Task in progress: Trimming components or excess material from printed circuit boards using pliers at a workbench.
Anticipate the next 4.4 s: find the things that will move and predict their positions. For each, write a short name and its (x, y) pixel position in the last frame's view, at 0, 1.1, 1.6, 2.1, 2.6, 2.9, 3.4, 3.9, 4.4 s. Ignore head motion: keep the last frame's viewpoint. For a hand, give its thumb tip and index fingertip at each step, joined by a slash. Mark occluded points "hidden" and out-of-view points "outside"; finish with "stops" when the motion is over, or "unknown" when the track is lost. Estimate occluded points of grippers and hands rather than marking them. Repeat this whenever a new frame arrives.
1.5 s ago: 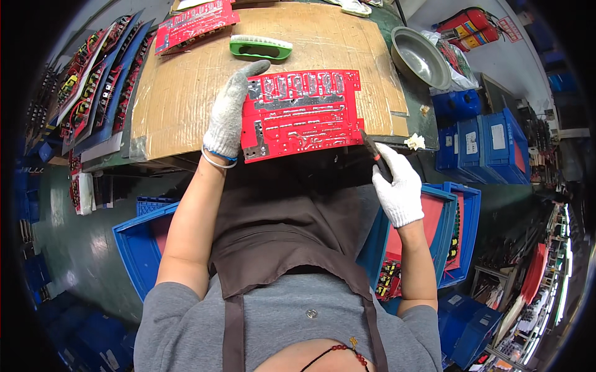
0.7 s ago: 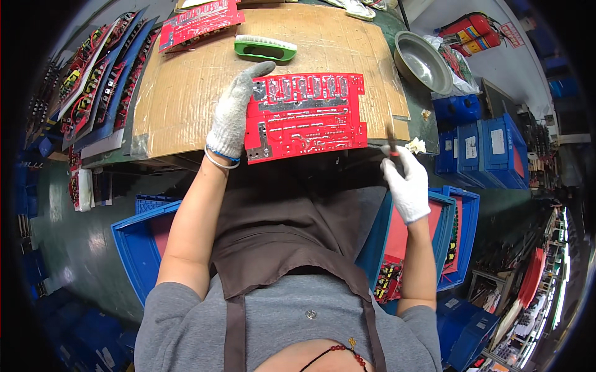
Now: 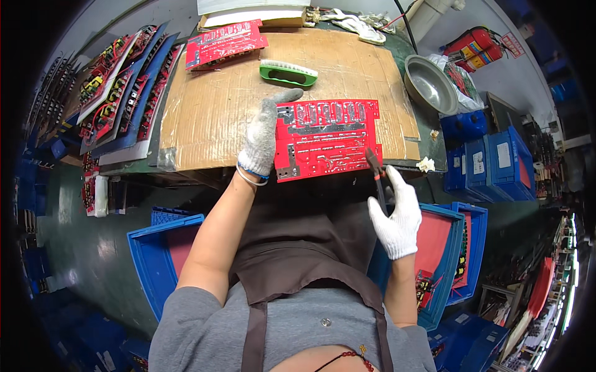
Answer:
cutting pliers with black and orange handles: (376, 172) (371, 163) (362, 160) (359, 161) (386, 156) (363, 142) (359, 133) (351, 132) (346, 133)
left hand: (267, 101)/(290, 94) (261, 100)/(295, 98) (263, 102)/(295, 98) (266, 104)/(295, 99) (267, 103)/(296, 99) (268, 101)/(297, 99) stops
right hand: (374, 202)/(389, 170) (366, 195)/(379, 159) (369, 191)/(375, 156) (368, 191)/(371, 158) (394, 186)/(402, 156) (377, 173)/(381, 136) (382, 156)/(373, 123) (374, 154)/(365, 118) (371, 156)/(363, 121)

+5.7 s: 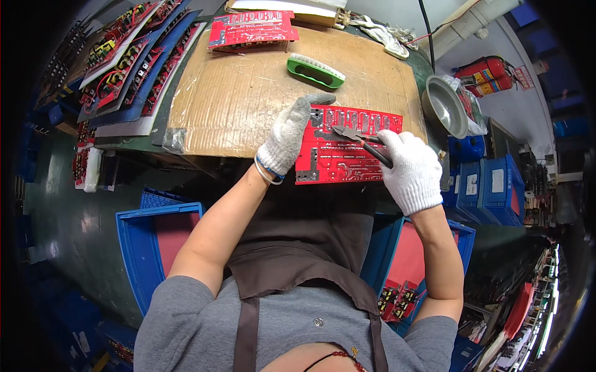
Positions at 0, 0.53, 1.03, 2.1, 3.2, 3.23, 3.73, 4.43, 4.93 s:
red circuit board: (348, 145) (349, 145) (349, 147) (350, 148) (351, 148) (351, 147) (407, 167) (348, 146) (349, 146)
cutting pliers with black and orange handles: (361, 141) (359, 142) (392, 143) (378, 152) (406, 161) (406, 161) (418, 182) (401, 159) (413, 160)
left hand: (302, 100)/(327, 103) (303, 99)/(327, 101) (303, 100)/(328, 103) (298, 97)/(324, 101) (296, 99)/(321, 101) (297, 98)/(321, 101) (428, 120)/(414, 113) (299, 93)/(312, 93) (298, 97)/(315, 98)
right hand: (385, 160)/(384, 135) (381, 161)/(382, 131) (391, 163)/(405, 148) (382, 175)/(397, 150) (399, 181)/(420, 167) (398, 181)/(418, 168) (402, 184)/(402, 175) (391, 178)/(414, 159) (401, 173)/(413, 161)

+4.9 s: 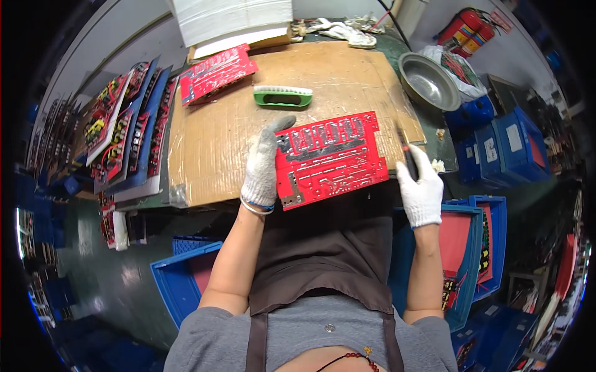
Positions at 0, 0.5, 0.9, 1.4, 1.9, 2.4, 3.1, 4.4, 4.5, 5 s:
red circuit board: (330, 158) (328, 158) (327, 159) (332, 156) (213, 136) (212, 119) stops
cutting pliers with black and orange handles: (406, 149) (398, 154) (411, 154) (405, 165) (431, 188) (433, 195) (455, 231) hidden hidden hidden
green scrub brush with white bristles: (282, 97) (282, 97) (282, 97) (282, 97) (282, 97) (282, 97) (329, 71) (386, 92) stops
red circuit board: (422, 297) (422, 297) (422, 297) (422, 297) (422, 297) (422, 297) (422, 297) (426, 300) (426, 296) (464, 284)
left hand: (265, 129)/(288, 121) (254, 130)/(284, 120) (251, 131)/(287, 122) (269, 130)/(289, 121) (148, 129)/(171, 118) (172, 96)/(165, 103) (313, 69)/(323, 62) (384, 174)/(383, 147) (392, 192)/(389, 168) (408, 199)/(405, 175)
right hand: (397, 166)/(407, 150) (390, 175)/(410, 152) (403, 168)/(412, 155) (398, 182)/(407, 169) (423, 202)/(427, 188) (425, 209)/(430, 196) (446, 239)/(454, 237) (428, 286)/(442, 281) (423, 287)/(431, 287) (480, 273)/(488, 262)

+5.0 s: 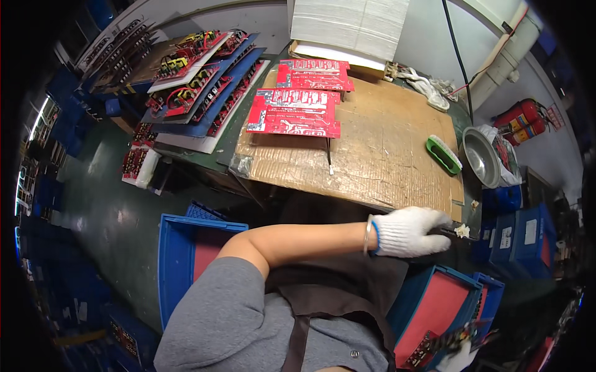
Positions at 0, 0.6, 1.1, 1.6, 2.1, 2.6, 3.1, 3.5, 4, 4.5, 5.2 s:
cutting pliers with black and orange handles: hidden (456, 210) (501, 247) (489, 231) (481, 218) (471, 212) (469, 210) (456, 214) (454, 208) (462, 211) (443, 214)
red circuit board: (454, 339) (441, 170) (437, 186) (478, 204) (480, 212) (474, 207) (472, 206) (472, 210) (465, 208) (465, 210) (457, 213)
left hand: (442, 245)/(443, 227) (450, 134)/(443, 133) (471, 196)/(474, 173) (467, 204)/(478, 165) (467, 215)/(479, 175) (457, 204)/(470, 161) (454, 209)/(471, 165) (452, 223)/(471, 166) (445, 219)/(459, 156) (446, 222)/(459, 159) (435, 229)/(454, 154)
right hand: (467, 337)/(475, 331) (421, 210)/(429, 204) (479, 250)/(493, 235) (478, 245)/(501, 221) (479, 243)/(494, 213) (459, 233)/(461, 211) (472, 238)/(483, 203) (452, 236)/(447, 212) (442, 233)/(442, 207) (463, 236)/(472, 200) (439, 243)/(434, 215)

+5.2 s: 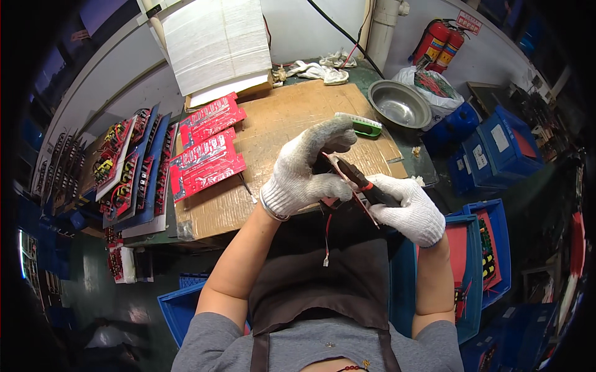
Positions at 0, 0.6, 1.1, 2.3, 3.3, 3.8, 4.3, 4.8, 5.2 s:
cutting pliers with black and orange handles: (363, 184) (355, 185) (366, 179) (421, 204) (416, 209) (431, 191) (378, 236) (368, 263) (360, 258)
red circuit board: (346, 186) (330, 191) (339, 192) (347, 192) (341, 194) (344, 203) (336, 211) (327, 223) (327, 223)
left hand: (349, 207)/(339, 122) (324, 220)/(307, 116) (333, 227)/(315, 116) (339, 224)/(316, 116) (339, 217)/(317, 120) (344, 234)/(331, 136) (346, 259)/(346, 185) (340, 267)/(321, 214) (340, 269)/(323, 215)
right hand: (373, 213)/(355, 190) (359, 216)/(339, 194) (368, 214)/(344, 198) (426, 225)/(429, 203) (418, 233)/(425, 205) (441, 204)/(437, 191) (394, 254)/(383, 217) (385, 281)/(376, 244) (381, 277)/(366, 242)

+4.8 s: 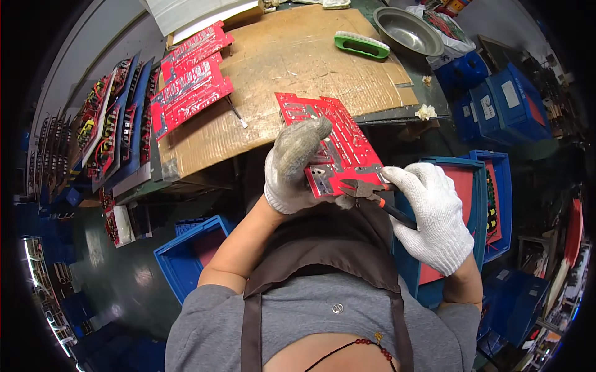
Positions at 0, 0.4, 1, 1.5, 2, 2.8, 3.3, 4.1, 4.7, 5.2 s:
cutting pliers with black and orange handles: (379, 194) (369, 187) (388, 169) (444, 137) (438, 142) (433, 133) (439, 130) (439, 135) (382, 113) (371, 104)
red circuit board: (331, 144) (330, 143) (335, 143) (340, 101) (358, 83) (355, 78) (330, 96) (287, 103) (324, 108) (322, 109)
left hand: (345, 198)/(323, 131) (345, 201)/(326, 132) (350, 198)/(335, 129) (328, 89)/(289, 26) (354, 64)/(333, 15) (354, 62)/(340, 22) (313, 67)/(323, 29) (221, 87)/(240, 76) (251, 84)/(285, 77) (255, 85)/(289, 80)
right hand: (397, 219)/(389, 172) (392, 213)/(378, 168) (391, 192)/(378, 172) (447, 154)/(450, 136) (444, 168)/(446, 140) (450, 158)/(441, 117) (433, 152)/(426, 135) (444, 156)/(445, 133) (388, 136)/(390, 103) (383, 126)/(376, 95)

